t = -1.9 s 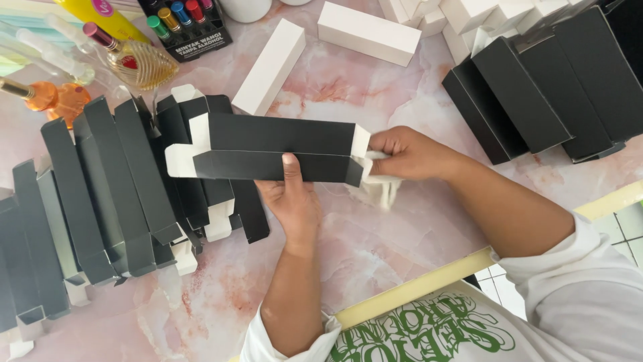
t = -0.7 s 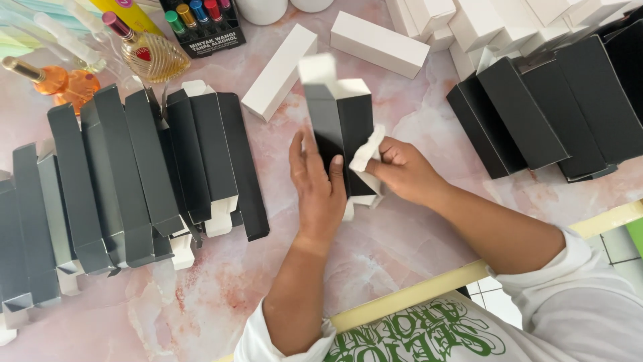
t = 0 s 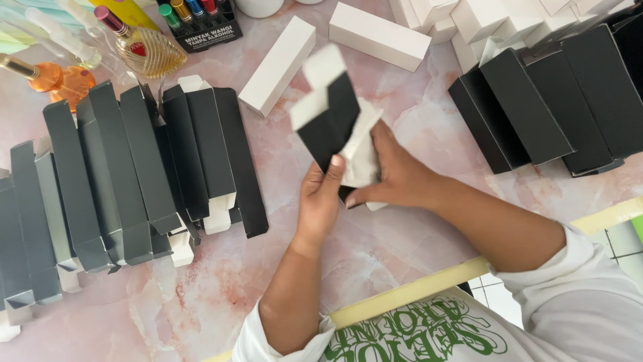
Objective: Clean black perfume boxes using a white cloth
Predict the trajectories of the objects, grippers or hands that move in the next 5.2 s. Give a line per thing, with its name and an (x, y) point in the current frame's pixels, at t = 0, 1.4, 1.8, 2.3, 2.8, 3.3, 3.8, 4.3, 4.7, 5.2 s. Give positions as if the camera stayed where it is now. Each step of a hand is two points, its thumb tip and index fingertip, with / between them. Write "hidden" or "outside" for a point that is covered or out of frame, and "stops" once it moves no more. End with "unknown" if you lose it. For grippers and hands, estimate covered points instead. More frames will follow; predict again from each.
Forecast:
black perfume box with open flaps: (333, 123) (378, 131) (382, 153) (351, 140) (358, 143) (316, 121) (257, 138) (283, 129) (296, 134) (283, 150)
white cloth: (362, 149) (440, 92) (422, 93) (434, 88) (371, 133) (389, 135) (371, 155) (375, 160) (381, 149) (379, 169)
left hand: (336, 156)/(340, 140) (354, 171)/(352, 172) (378, 185)/(376, 179) (359, 174)/(359, 159) (336, 171)/(366, 173) (346, 157)/(307, 129) (273, 147)/(267, 133) (313, 150)/(298, 131) (328, 152)/(316, 135) (312, 150)/(302, 146)
right hand: (347, 195)/(358, 111) (446, 78)/(446, 68) (416, 93)/(421, 78) (481, 61)/(452, 48) (358, 166)/(352, 130) (385, 148)/(384, 129) (371, 161)/(369, 147) (363, 158)/(359, 146) (377, 136)/(375, 145) (375, 163)/(366, 148)

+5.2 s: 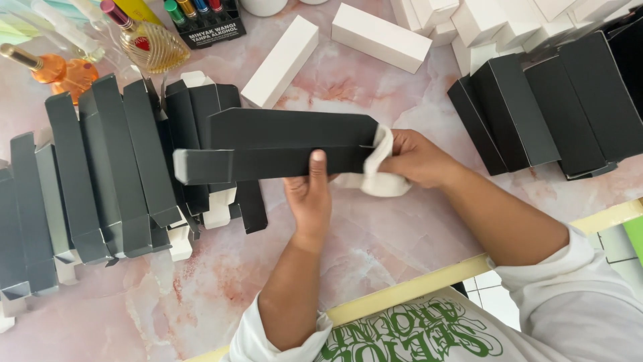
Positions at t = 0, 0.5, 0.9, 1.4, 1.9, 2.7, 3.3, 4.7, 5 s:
black perfume box with open flaps: (286, 146) (279, 131) (360, 141) (393, 167) (266, 146) (301, 121) (307, 104) (251, 103) (358, 118)
white cloth: (380, 169) (372, 174) (414, 121) (420, 109) (416, 109) (385, 133) (366, 160) (394, 133) (382, 133)
left hand: (315, 147)/(306, 142) (301, 149)/(279, 133) (353, 169)/(348, 145) (341, 162)/(343, 139) (283, 160)/(271, 157) (340, 151)/(330, 135) (328, 146)/(309, 124) (290, 145)/(255, 129) (360, 163)/(348, 136)
right hand: (376, 163)/(368, 148) (373, 168)/(366, 159) (400, 113)/(398, 111) (419, 91)/(418, 94) (384, 132)/(378, 124) (375, 131)/(379, 124) (359, 159)/(361, 155) (403, 118)/(406, 107) (385, 138)/(399, 101)

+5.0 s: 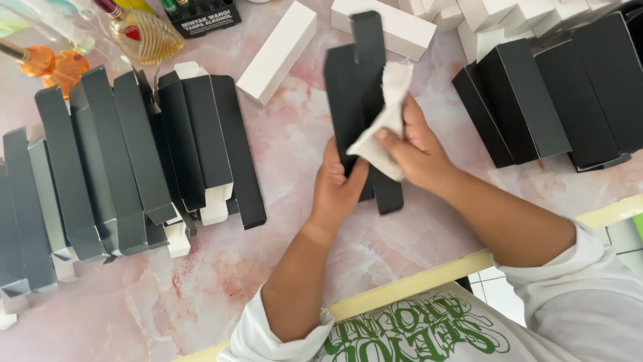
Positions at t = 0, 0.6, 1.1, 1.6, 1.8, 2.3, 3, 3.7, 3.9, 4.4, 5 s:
black perfume box with open flaps: (360, 111) (362, 150) (360, 112) (390, 105) (365, 121) (355, 135) (360, 108) (375, 112) (389, 120) (376, 96) (394, 118)
white cloth: (385, 126) (385, 121) (431, 86) (405, 158) (414, 101) (461, 75) (364, 149) (369, 142) (386, 118) (367, 147) (408, 89)
left hand: (362, 158)/(349, 129) (366, 164)/(358, 134) (348, 154)/(336, 123) (369, 157)/(346, 119) (380, 168)/(365, 146) (357, 159)/(353, 141) (357, 163)/(343, 135) (368, 167)/(352, 145) (384, 174)/(364, 151) (365, 169)/(355, 147) (377, 168)/(370, 161)
right hand: (389, 130)/(403, 92) (372, 139)/(384, 95) (451, 58)/(456, 42) (381, 119)/(387, 96) (382, 130)/(395, 104) (495, 90)/(479, 62) (369, 145)/(383, 107) (369, 141)/(388, 96) (391, 114)/(418, 70) (373, 143)/(386, 95) (406, 94)/(425, 64)

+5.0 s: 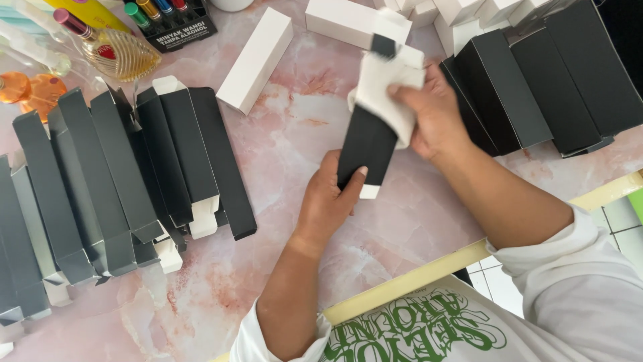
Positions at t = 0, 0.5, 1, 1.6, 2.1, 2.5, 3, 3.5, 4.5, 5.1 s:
black perfume box with open flaps: (374, 121) (376, 119) (329, 90) (364, 110) (339, 104) (350, 117) (366, 110) (343, 100) (330, 94) (373, 117)
white cloth: (387, 90) (380, 105) (345, 154) (393, 78) (356, 115) (349, 123) (355, 126) (344, 138) (362, 114) (390, 112)
left hand: (361, 172)/(354, 165) (361, 173)/(358, 164) (330, 156)/(327, 147) (355, 168)/(349, 161) (341, 158)/(339, 152) (338, 159)/(338, 146) (346, 158)/(357, 147) (339, 158)/(335, 141) (356, 166)/(343, 146) (363, 177)/(358, 166)
right hand: (385, 96)/(402, 64) (381, 102)/(406, 60) (346, 159)/(349, 114) (396, 79)/(411, 49) (365, 111)/(366, 94) (369, 119)/(360, 97) (359, 124)/(368, 94) (350, 139)/(373, 89) (372, 108)/(373, 105) (366, 119)/(373, 100)

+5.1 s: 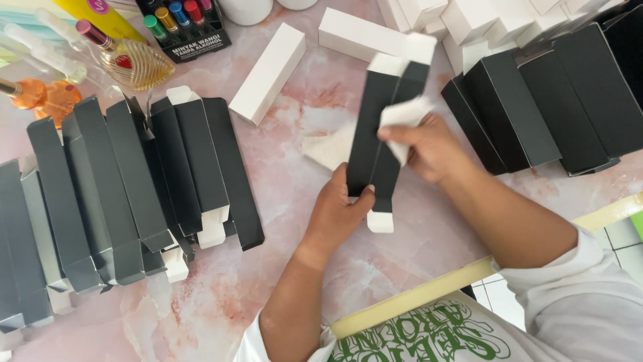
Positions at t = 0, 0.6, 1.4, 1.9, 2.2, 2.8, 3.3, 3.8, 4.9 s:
black perfume box with open flaps: (384, 131) (363, 113) (368, 118) (385, 159) (343, 127) (355, 124) (364, 135) (305, 130) (291, 184)
white cloth: (400, 126) (377, 146) (381, 151) (425, 102) (418, 97) (368, 161) (375, 127) (369, 149) (376, 155)
left hand: (372, 189)/(367, 178) (354, 174)/(352, 173) (356, 175)/(354, 175) (366, 179)/(398, 183) (339, 168)/(335, 166) (344, 166)/(346, 158) (346, 171)/(347, 162) (336, 162)/(325, 144) (342, 173)/(331, 154)
right hand: (376, 132)/(383, 113) (364, 168)/(367, 143) (369, 175)/(370, 154) (414, 107)/(408, 93) (455, 72)/(394, 74) (365, 153)/(378, 106) (377, 134)/(392, 90) (367, 157)/(370, 109) (377, 135)/(382, 123)

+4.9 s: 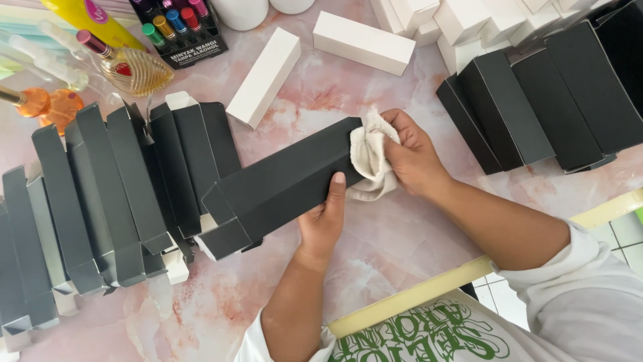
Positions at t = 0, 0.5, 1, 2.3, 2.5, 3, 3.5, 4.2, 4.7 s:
black perfume box with open flaps: (286, 186) (351, 155) (347, 132) (272, 153) (278, 146) (274, 133) (326, 129) (374, 169) (321, 132)
white cloth: (372, 156) (401, 148) (417, 112) (374, 168) (370, 176) (366, 188) (379, 108) (407, 113) (413, 101)
left hand: (337, 175)/(326, 156) (354, 184)/(350, 163) (371, 192)/(349, 161) (319, 163)/(301, 143) (314, 161)/(303, 141) (299, 161)/(292, 143) (334, 162)/(315, 149) (369, 184)/(365, 167) (330, 165)/(326, 140)
right hand: (372, 136)/(376, 124) (386, 129)/(390, 118) (412, 105)/(440, 97) (363, 145)/(369, 130) (360, 155)/(368, 133) (355, 173)/(353, 144) (422, 93)/(392, 87) (392, 107)/(419, 56) (401, 132)/(412, 107)

